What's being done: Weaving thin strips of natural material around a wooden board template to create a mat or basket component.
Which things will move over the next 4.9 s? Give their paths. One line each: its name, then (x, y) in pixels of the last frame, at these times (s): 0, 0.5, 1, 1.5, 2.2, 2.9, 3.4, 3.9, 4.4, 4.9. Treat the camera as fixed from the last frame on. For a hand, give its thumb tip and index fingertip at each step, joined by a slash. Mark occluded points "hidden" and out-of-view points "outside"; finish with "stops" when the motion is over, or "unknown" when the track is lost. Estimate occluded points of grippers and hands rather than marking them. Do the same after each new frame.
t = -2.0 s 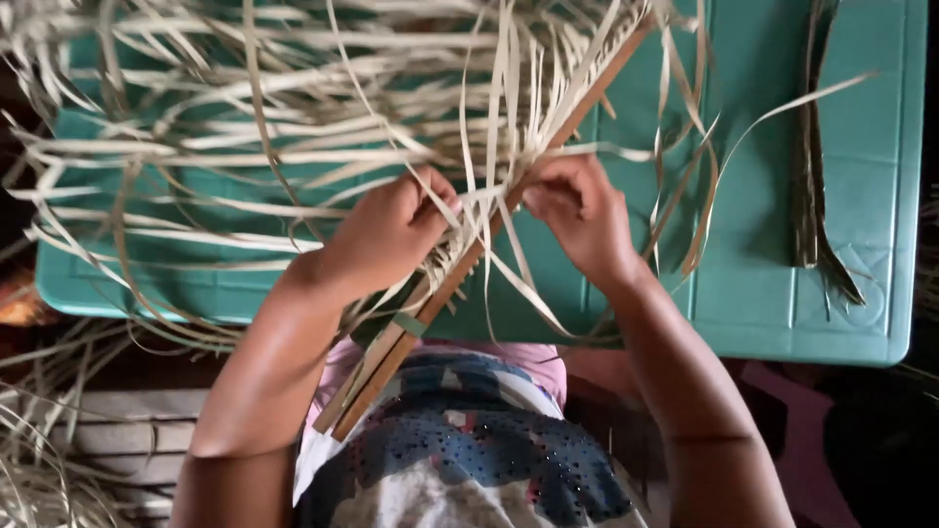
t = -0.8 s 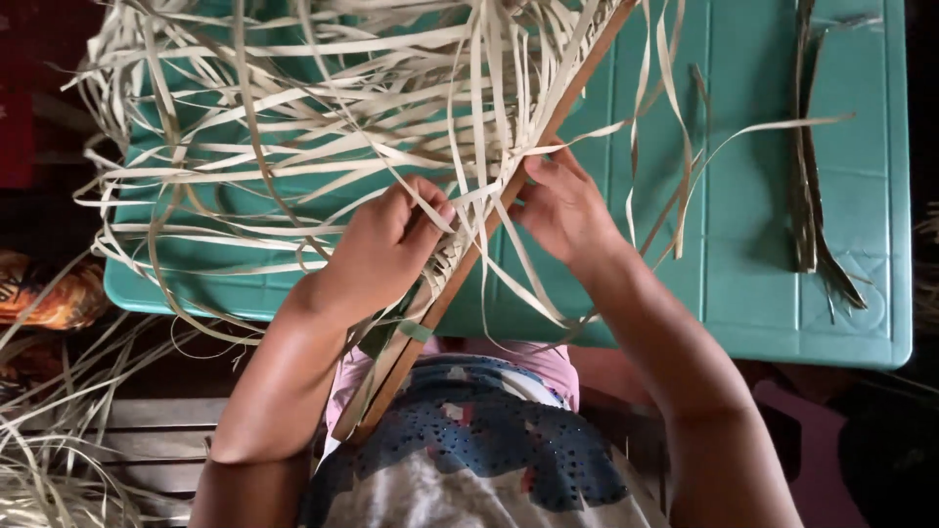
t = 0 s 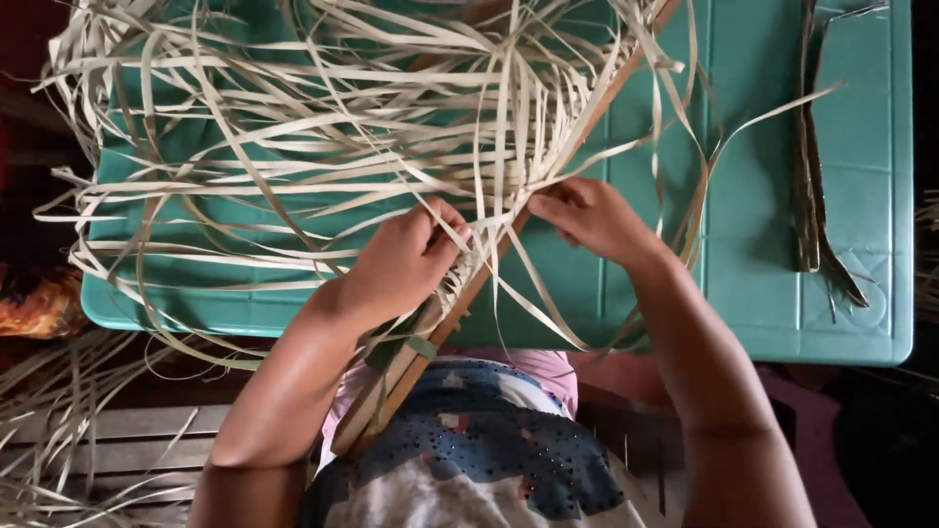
long wooden board template: (521, 213) (525, 223) (516, 228) (515, 231) (518, 217) (550, 224) (550, 213) (547, 221) (555, 240) (557, 238)
partly woven mat of pale leaf strips: (367, 132) (385, 133) (377, 150) (362, 154) (360, 132) (346, 147) (345, 149) (338, 162) (340, 173) (344, 161)
left hand: (460, 239)/(456, 236) (459, 234)/(454, 240) (460, 231)/(457, 237) (462, 232)/(461, 235) (444, 212)/(439, 220) (470, 206)/(477, 210) (456, 203)/(462, 217) (470, 202)/(459, 219) (476, 230)/(466, 245) (477, 230)/(471, 238)
right hand: (528, 202)/(545, 219) (536, 217)/(535, 216) (522, 223)/(518, 223) (549, 233)/(521, 234) (539, 152)/(603, 133) (529, 206)/(522, 200) (499, 220)/(496, 208) (485, 217)/(491, 212) (500, 232)/(500, 234) (515, 135)/(508, 144)

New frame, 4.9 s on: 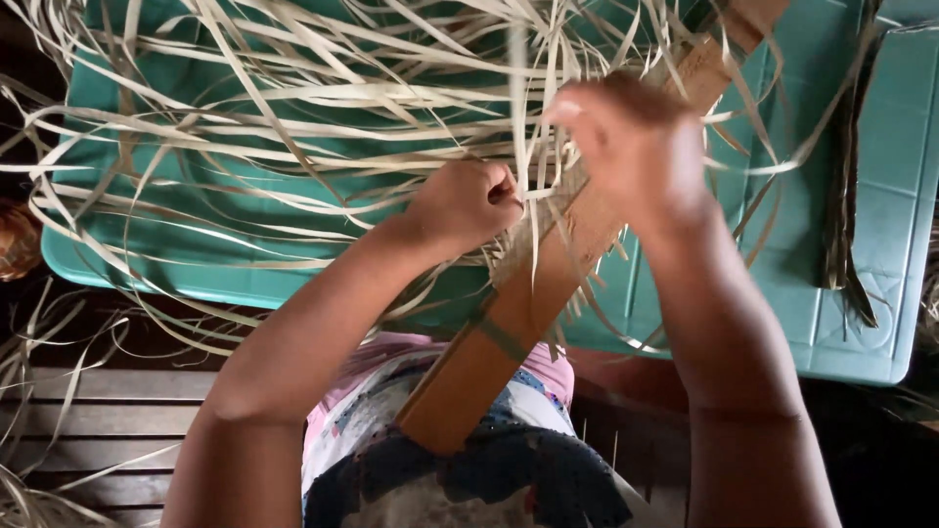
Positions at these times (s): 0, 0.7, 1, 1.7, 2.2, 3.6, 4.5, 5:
partly woven mat of pale leaf strips: (367, 117) (375, 114) (384, 116) stops
left hand: (507, 206)/(499, 214) (516, 203)/(510, 217) (507, 199)/(501, 218) (526, 199)/(503, 219) (539, 190)/(510, 202) (543, 196)/(522, 208) (536, 187)/(521, 210) (538, 197)/(520, 212)
right hand: (569, 103)/(561, 112) (544, 230)/(548, 220) (539, 222)/(539, 220) (535, 233)/(551, 227) (555, 185)/(557, 189) (550, 233)/(570, 224) (579, 181)/(582, 161) (582, 158)/(584, 137)

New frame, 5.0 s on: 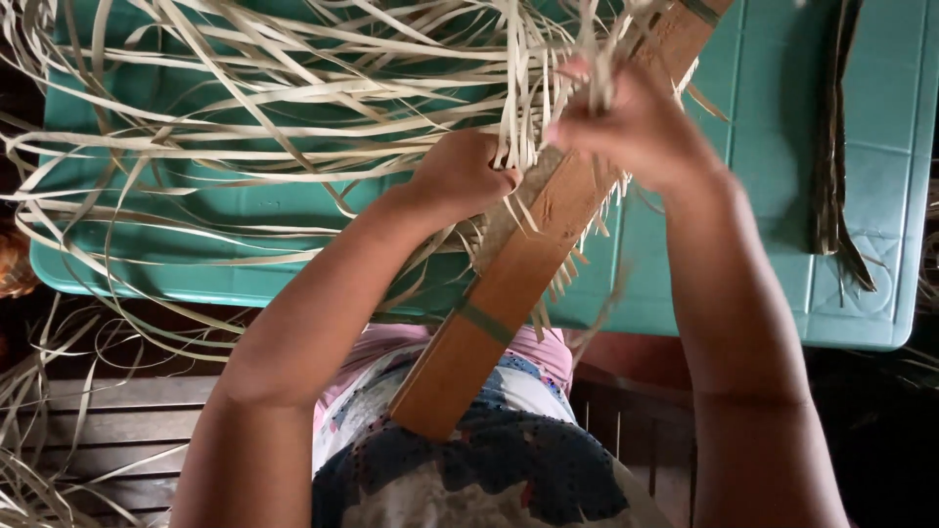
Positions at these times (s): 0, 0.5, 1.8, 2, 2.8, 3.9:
left hand: (511, 175)/(493, 192) (524, 160)/(500, 189) (503, 178)/(500, 192) (526, 166)/(500, 184) (532, 168)/(490, 180) (526, 173)/(502, 174)
right hand: (545, 130)/(548, 109) (535, 170)/(541, 167) (492, 253)/(499, 192) (524, 259)/(526, 180) (715, 137)/(652, 90) (534, 117)/(536, 138)

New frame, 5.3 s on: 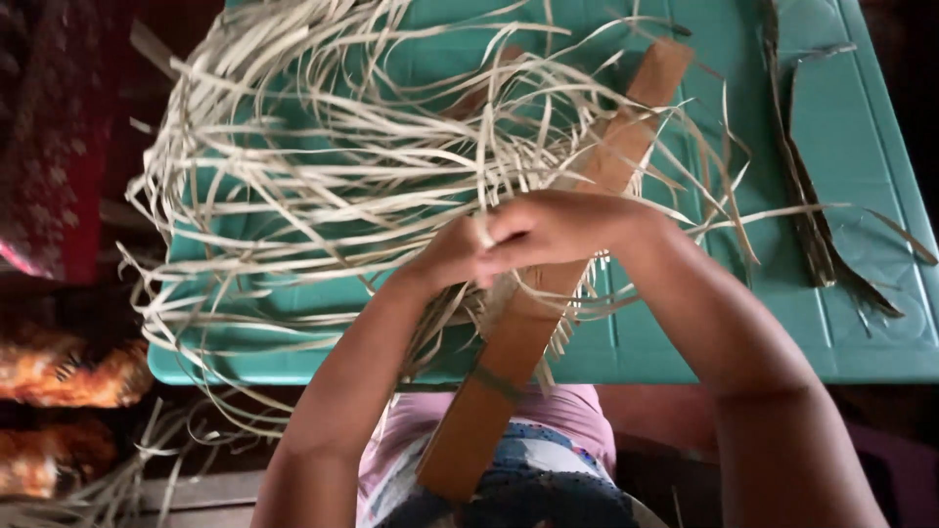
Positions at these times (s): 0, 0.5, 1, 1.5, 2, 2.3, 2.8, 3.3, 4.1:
partly woven mat of pale leaf strips: (374, 169) (423, 143) (404, 164) (397, 165) (392, 172) (393, 175) (391, 176) (390, 170) (376, 176)
single long pale leaf strip: hidden (176, 338) (358, 349) (346, 359) (356, 374) (354, 379) (356, 375) (361, 384) (361, 389)
left hand: (521, 258)/(501, 249) (489, 268)/(472, 260) (487, 251)/(467, 260) (483, 261)/(475, 258) (484, 256)/(488, 256) (486, 259)/(486, 252) (481, 259)/(483, 257) (476, 253)/(481, 254) (475, 256)/(471, 273)
right hand: (486, 269)/(497, 274) (252, 397)/(266, 358) (508, 233)/(515, 236) (492, 265)/(501, 257) (497, 252)/(500, 245) (486, 233)/(489, 231) (516, 245)/(521, 228) (495, 244)/(489, 216) (452, 119)/(422, 136)

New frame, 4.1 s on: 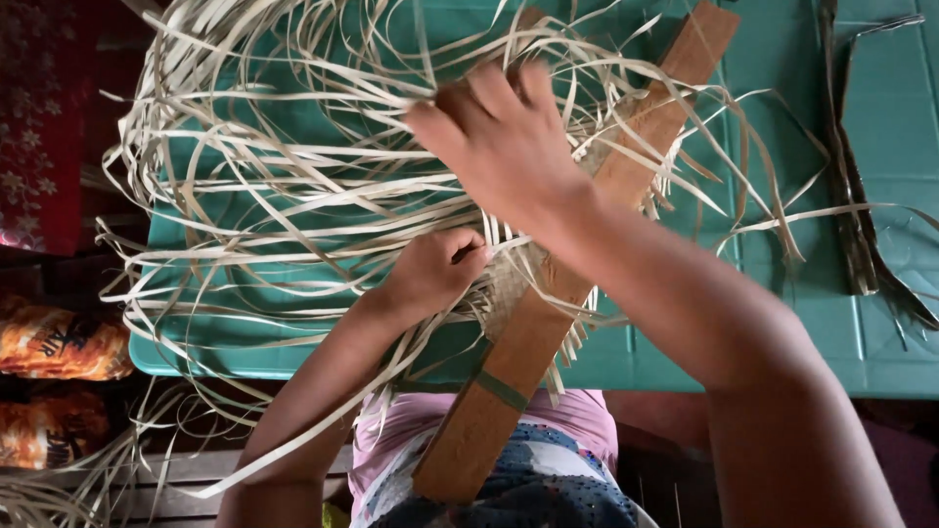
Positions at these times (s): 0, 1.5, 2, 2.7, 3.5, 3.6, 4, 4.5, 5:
partly woven mat of pale leaf strips: (374, 161) (366, 176) (366, 176) (361, 191) (365, 194) (367, 193) (361, 190) stops
single long pale leaf strip: (357, 396) (364, 405) (366, 417) (355, 427) (355, 427) (356, 421) (362, 428) (371, 424) (376, 415)
left hand: (484, 252)/(479, 269) (491, 242)/(482, 257) (500, 247)/(485, 266) (506, 245)/(489, 259) (502, 236)/(490, 254) (507, 240)/(488, 256) (503, 251)/(490, 258) (503, 239)/(497, 252) (507, 244)/(488, 266)
right hand: (465, 98)/(429, 119) (531, 210)/(531, 221) (516, 269)/(536, 264) (517, 256)/(525, 268) (514, 238)/(520, 232) (514, 234)/(523, 230) (503, 199)/(522, 197) (521, 237)/(519, 226) (507, 231)/(519, 225)

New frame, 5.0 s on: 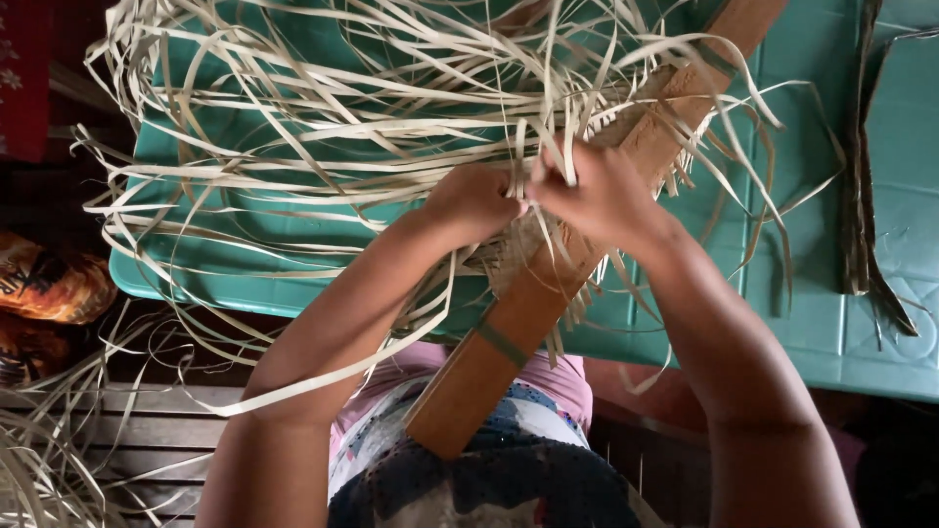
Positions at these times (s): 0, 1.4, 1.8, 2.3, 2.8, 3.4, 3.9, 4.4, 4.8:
partly woven mat of pale leaf strips: (381, 125) (384, 126) (383, 127) (384, 130) (384, 130) (390, 131) (393, 130) (391, 128) (406, 126)
single long pale leaf strip: (374, 359) (371, 345) (374, 349) (375, 346) (386, 316) (392, 330) (388, 330) (389, 333) (398, 325)
left hand: (525, 202)/(504, 222) (534, 177)/(511, 209) (537, 202)/(526, 215) (532, 199)/(530, 214) (541, 205)/(516, 217) (542, 188)/(511, 211) (557, 185)/(552, 210) (541, 197)/(542, 201) (549, 185)/(525, 211)
right hand: (532, 186)/(544, 182) (552, 208)/(566, 196) (542, 181)/(543, 181) (547, 183)/(550, 185) (536, 218)/(548, 217) (558, 245)/(583, 249) (561, 168)/(559, 178) (557, 174)/(567, 179) (548, 223)/(574, 218)

